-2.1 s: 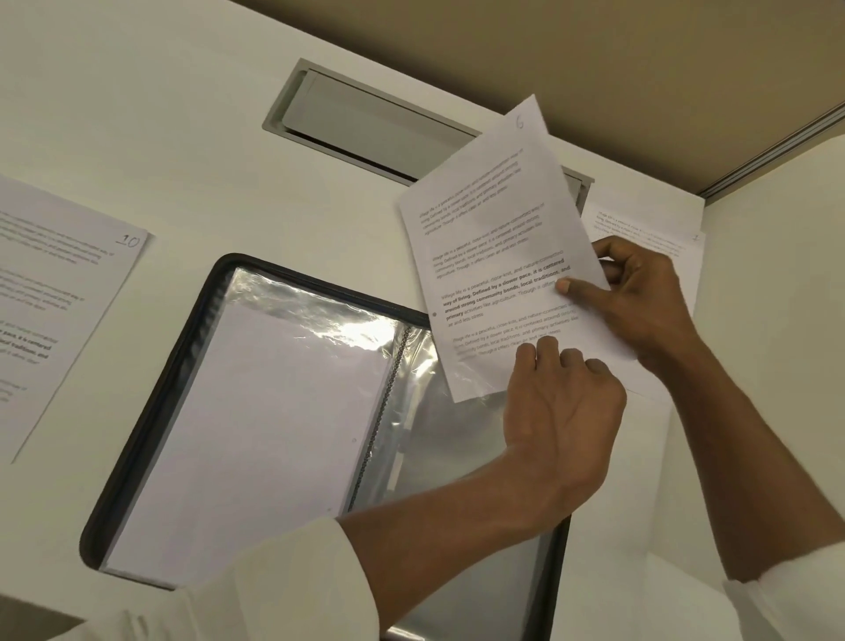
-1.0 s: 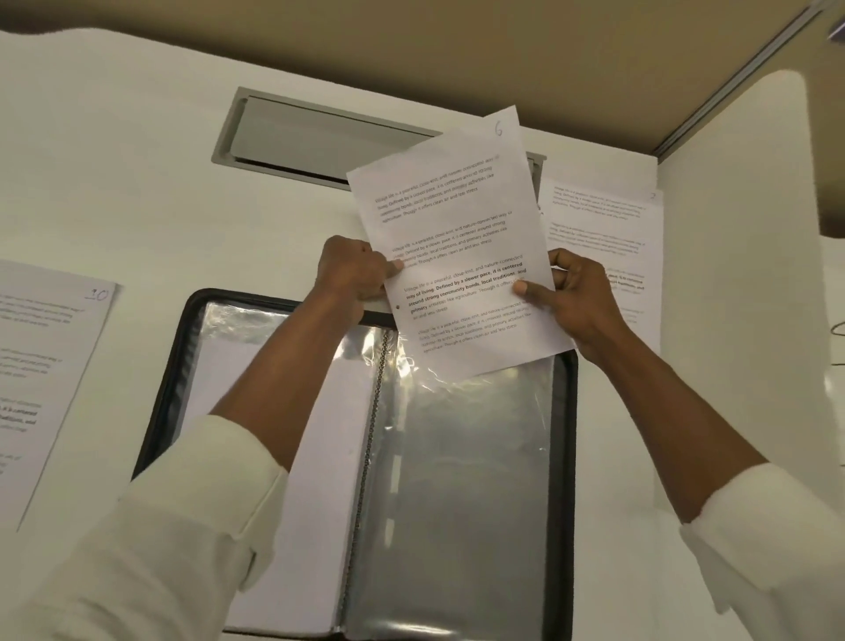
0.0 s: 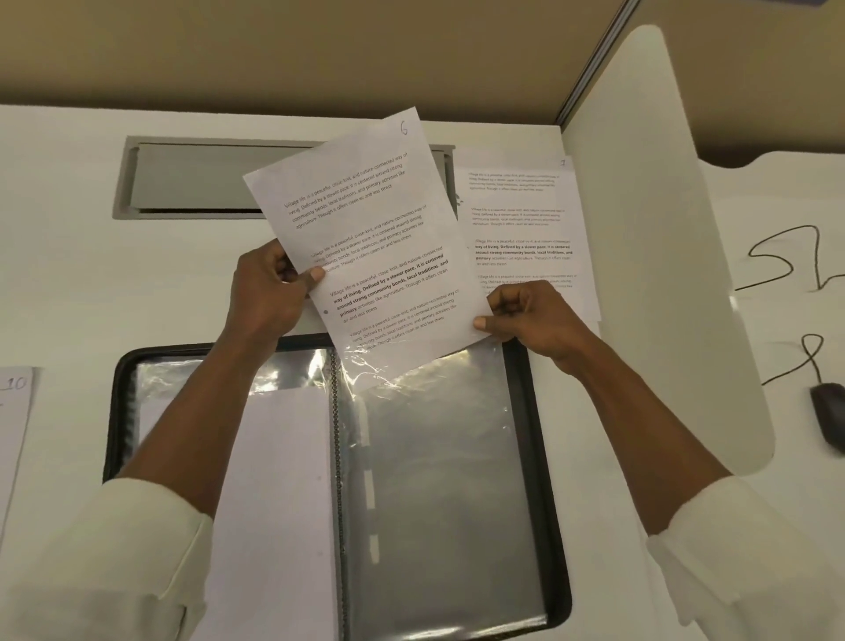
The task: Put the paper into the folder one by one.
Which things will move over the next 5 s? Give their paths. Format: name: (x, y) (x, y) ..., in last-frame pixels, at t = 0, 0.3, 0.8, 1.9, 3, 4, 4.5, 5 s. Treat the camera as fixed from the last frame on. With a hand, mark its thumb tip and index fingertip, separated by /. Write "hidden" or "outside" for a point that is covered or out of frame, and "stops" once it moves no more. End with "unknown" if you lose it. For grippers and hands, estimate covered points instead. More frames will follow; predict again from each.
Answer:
printed sheet numbered 6: (372, 248) (376, 251) (376, 254) (427, 347) (430, 416) (434, 463) (434, 478) (432, 492)
left hand: (321, 272)/(317, 248) (323, 271)/(319, 246) (321, 271)/(320, 242) (372, 322)/(357, 313) (355, 311)/(352, 305) (388, 413)/(334, 354) (405, 479)/(333, 405) (406, 486)/(335, 409)
right hand: (478, 324)/(486, 320) (479, 332)/(486, 330) (473, 328)/(479, 331) (481, 292)/(491, 285) (477, 306)/(474, 289) (436, 369)/(448, 349) (412, 365)/(417, 360) (398, 383)/(408, 371)

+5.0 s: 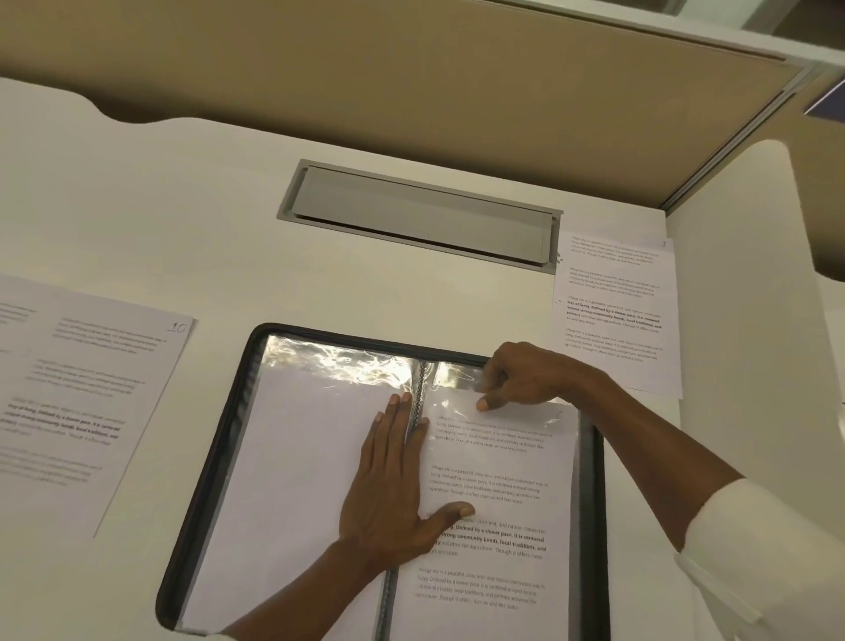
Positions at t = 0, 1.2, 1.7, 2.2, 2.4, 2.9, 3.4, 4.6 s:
printed sheet numbered 6: (491, 515) (501, 500) (412, 510) (313, 520) (309, 529) (316, 501) stops
black folder with clear sleeves: (399, 502) (409, 448) (409, 469) (409, 489) (406, 490) (405, 501) (409, 507) (406, 492)
left hand: (472, 500)/(423, 412) (463, 514)/(438, 445) unknown
right hand: (478, 406)/(488, 398) (535, 524)/(546, 484) unknown

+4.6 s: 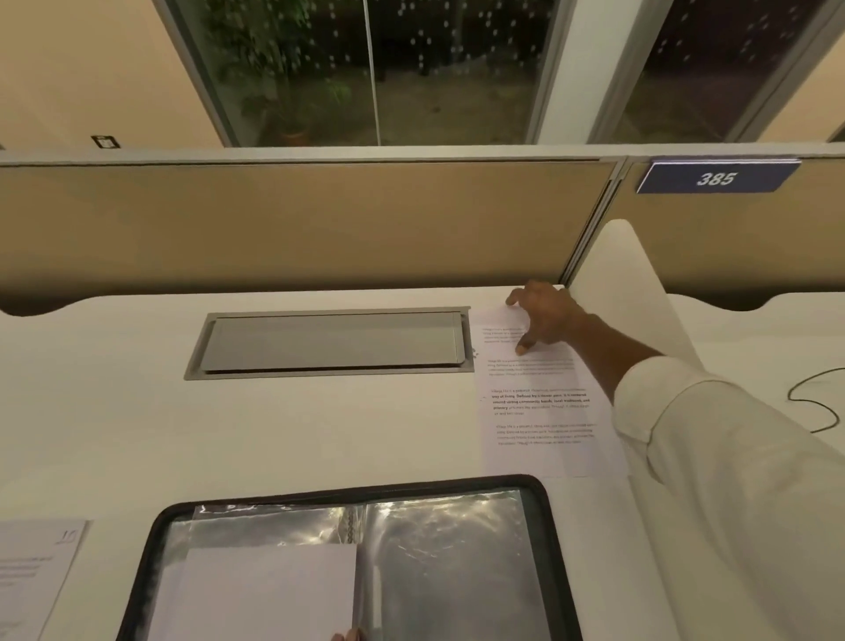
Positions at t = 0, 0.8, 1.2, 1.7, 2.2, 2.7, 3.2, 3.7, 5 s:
printed sheet numbered 7: hidden (513, 323) (514, 308) (495, 379) (485, 355) (505, 342) (486, 355) (457, 372) (424, 393)

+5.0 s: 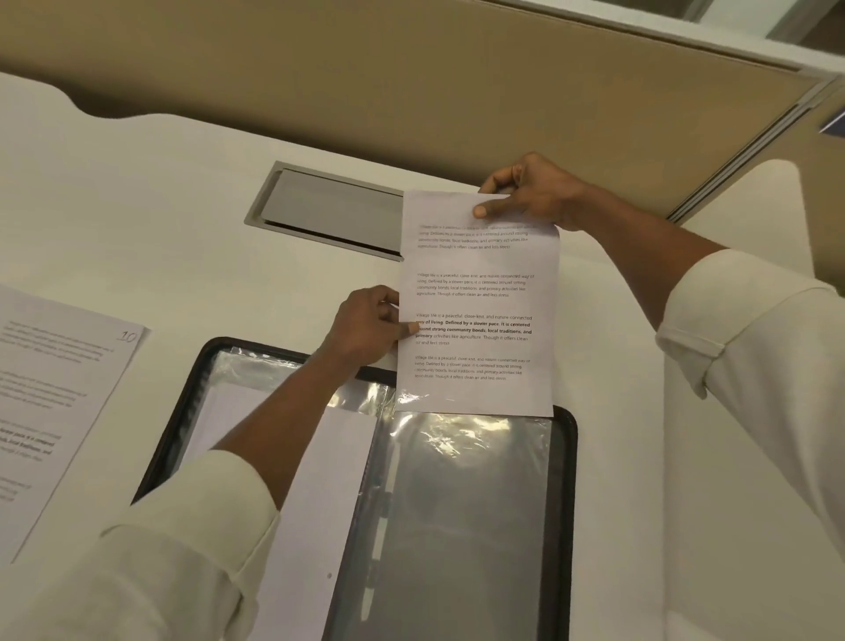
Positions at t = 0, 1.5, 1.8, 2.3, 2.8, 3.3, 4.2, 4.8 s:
printed sheet numbered 7: (478, 304) (462, 311) (461, 314) (463, 323) (475, 377) (464, 427) (459, 489) (444, 534)
left hand: (418, 329)/(406, 311) (404, 342)/(416, 320) (402, 344)/(412, 321) (403, 347)/(413, 326) (440, 349)/(422, 319) (418, 381)/(407, 353) (407, 360)/(384, 364) (370, 432)/(363, 401)
right hand: (474, 216)/(484, 214) (521, 397)/(533, 377) (528, 414)/(525, 384) (520, 409)/(519, 391) (522, 411)/(525, 382) (529, 384)/(541, 376) (516, 387)/(512, 373) (511, 428)/(496, 422)

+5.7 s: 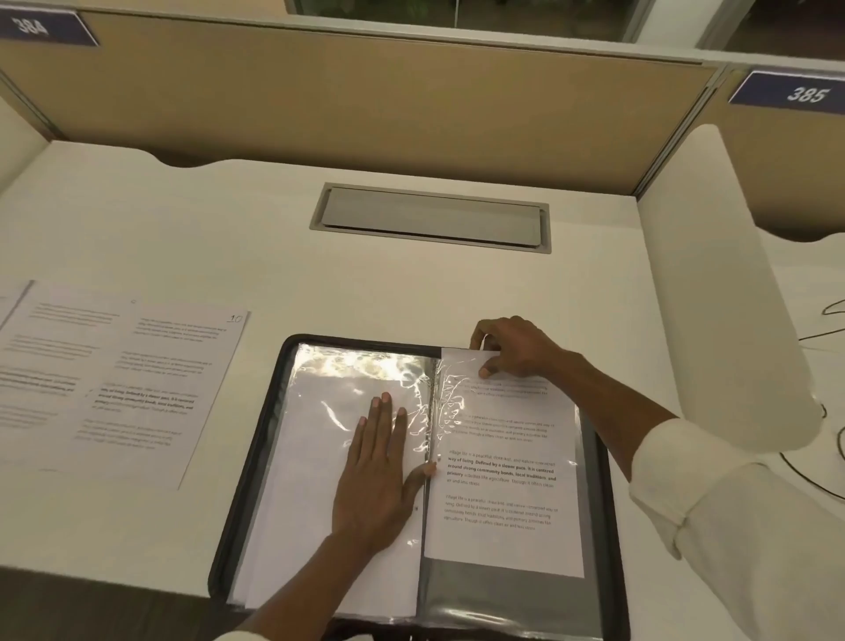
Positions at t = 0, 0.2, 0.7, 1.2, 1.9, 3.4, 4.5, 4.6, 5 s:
printed sheet numbered 7: (504, 459) (502, 465) (505, 492) (502, 497) (503, 499) (361, 485) (402, 488) stops
black folder with clear sleeves: (426, 486) (426, 486) (426, 486) (426, 486) (426, 486) (438, 459) (362, 373) stops
left hand: (429, 460)/(398, 406) (429, 460)/(401, 404) (427, 459)/(399, 405) (428, 458)/(399, 405) (429, 454)/(401, 404) (326, 530)/(315, 534) (159, 504)/(145, 525) (137, 506)/(125, 527) outside
right hand: (480, 377)/(478, 351) (477, 370)/(479, 361) (475, 388)/(479, 377) (479, 400)/(473, 387) (533, 407)/(542, 388) outside/(317, 533) unknown

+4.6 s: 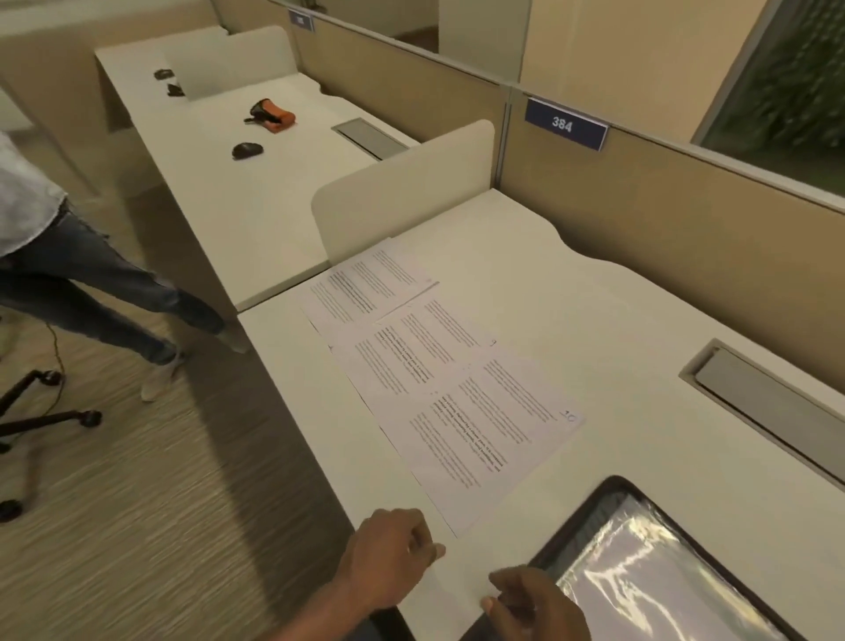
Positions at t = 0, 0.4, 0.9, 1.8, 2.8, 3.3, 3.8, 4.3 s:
printed sheet numbered 8: (363, 287) (363, 287) (363, 287) (354, 286) (401, 330) (444, 487) outside outside
left hand: (445, 542)/(425, 548) (365, 418)/(350, 426) (323, 280)/(311, 276) (327, 277)/(323, 265) (351, 321)/(358, 315) (424, 439)/(422, 436) (495, 559)/(481, 559) (612, 574)/(604, 565)
right hand: (477, 620)/(483, 604) (423, 482)/(428, 475) (381, 318)/(394, 318) (389, 285)/(408, 290) (422, 360)/(434, 361) (472, 539)/(492, 541) outside outside

